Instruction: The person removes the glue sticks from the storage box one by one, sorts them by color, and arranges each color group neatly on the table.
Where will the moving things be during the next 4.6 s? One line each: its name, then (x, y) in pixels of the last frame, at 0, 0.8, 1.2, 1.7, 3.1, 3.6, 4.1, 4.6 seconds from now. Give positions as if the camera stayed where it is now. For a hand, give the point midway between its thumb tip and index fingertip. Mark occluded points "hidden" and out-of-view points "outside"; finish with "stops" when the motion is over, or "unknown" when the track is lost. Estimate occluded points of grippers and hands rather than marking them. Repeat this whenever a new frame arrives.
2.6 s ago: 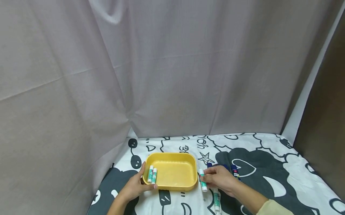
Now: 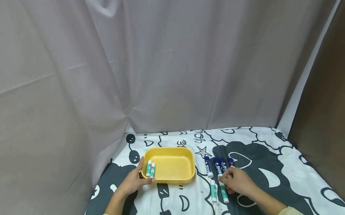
right hand: (225, 177) (196, 157) (188, 157) (176, 161) (163, 161) (159, 162) (156, 165) (156, 167)

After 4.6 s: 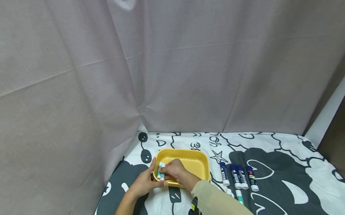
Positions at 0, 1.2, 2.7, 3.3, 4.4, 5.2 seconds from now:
green and white glue stick: (163, 172) (175, 171) (192, 170) (207, 174) (234, 189) (249, 202)
right hand: (167, 169) (179, 166) (196, 165) (210, 169) (237, 184) (251, 197)

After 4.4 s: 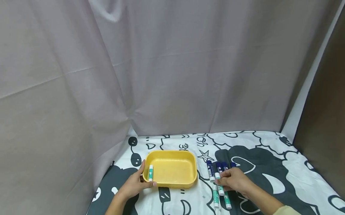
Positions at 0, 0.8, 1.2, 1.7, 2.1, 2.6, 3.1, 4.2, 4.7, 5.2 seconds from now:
green and white glue stick: (219, 184) (233, 195) (235, 197) (235, 198) (232, 196) stops
right hand: (222, 179) (235, 191) (238, 193) (237, 190) (230, 174) (212, 159) (193, 157) (169, 163) (162, 165) (154, 169)

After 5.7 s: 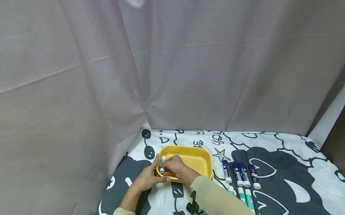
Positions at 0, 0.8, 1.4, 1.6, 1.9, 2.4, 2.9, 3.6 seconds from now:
green and white glue stick: (163, 164) (174, 164) (191, 163) (195, 164) (205, 165) (219, 171) (234, 180) hidden
right hand: (167, 164) (178, 163) (195, 162) (200, 162) (209, 164) (223, 168) (239, 177) unknown

